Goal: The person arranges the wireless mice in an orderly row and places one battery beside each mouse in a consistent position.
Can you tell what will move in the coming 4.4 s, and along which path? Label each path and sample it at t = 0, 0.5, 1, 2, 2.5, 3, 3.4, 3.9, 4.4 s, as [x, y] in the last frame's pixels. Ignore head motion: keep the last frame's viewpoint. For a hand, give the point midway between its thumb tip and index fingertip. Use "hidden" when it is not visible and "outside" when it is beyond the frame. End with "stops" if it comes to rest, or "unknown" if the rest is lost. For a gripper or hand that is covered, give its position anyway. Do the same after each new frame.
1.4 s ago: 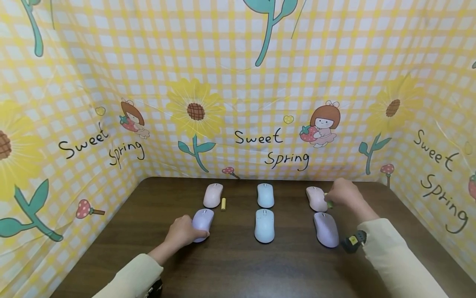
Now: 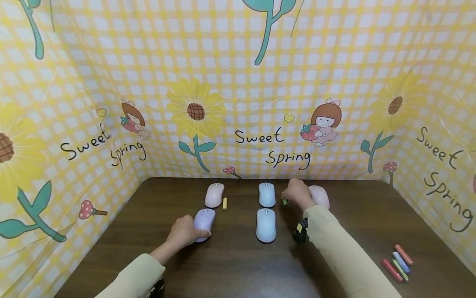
right hand: [278, 197] [274, 198] [273, 199] [272, 198] [273, 198] [274, 198] [277, 195] [288, 187] [308, 189]

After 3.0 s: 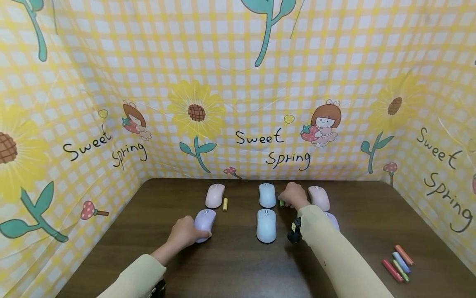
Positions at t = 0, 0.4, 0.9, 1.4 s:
right hand: [274, 199] [277, 196] [288, 187] [309, 189]

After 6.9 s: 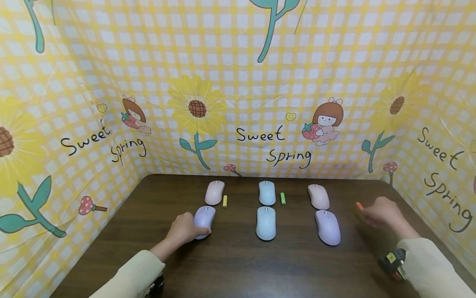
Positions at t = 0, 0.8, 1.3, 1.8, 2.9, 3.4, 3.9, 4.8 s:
orange battery: [363, 211] [345, 202] [340, 202] stops

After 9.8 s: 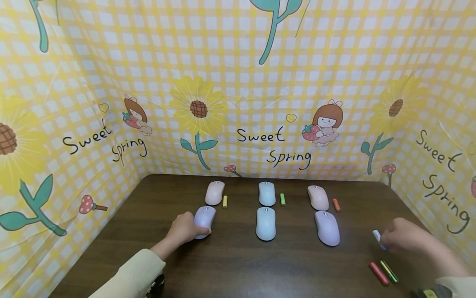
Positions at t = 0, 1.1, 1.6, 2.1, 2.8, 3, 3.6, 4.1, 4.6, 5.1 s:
blue and white battery: [380, 240] [310, 217] [277, 217] [252, 217] [229, 220] [225, 222] [222, 226] [219, 227] stops
right hand: [378, 242] [303, 219] [270, 218] [244, 219] [222, 221] [218, 223] [216, 225] [214, 226] stops

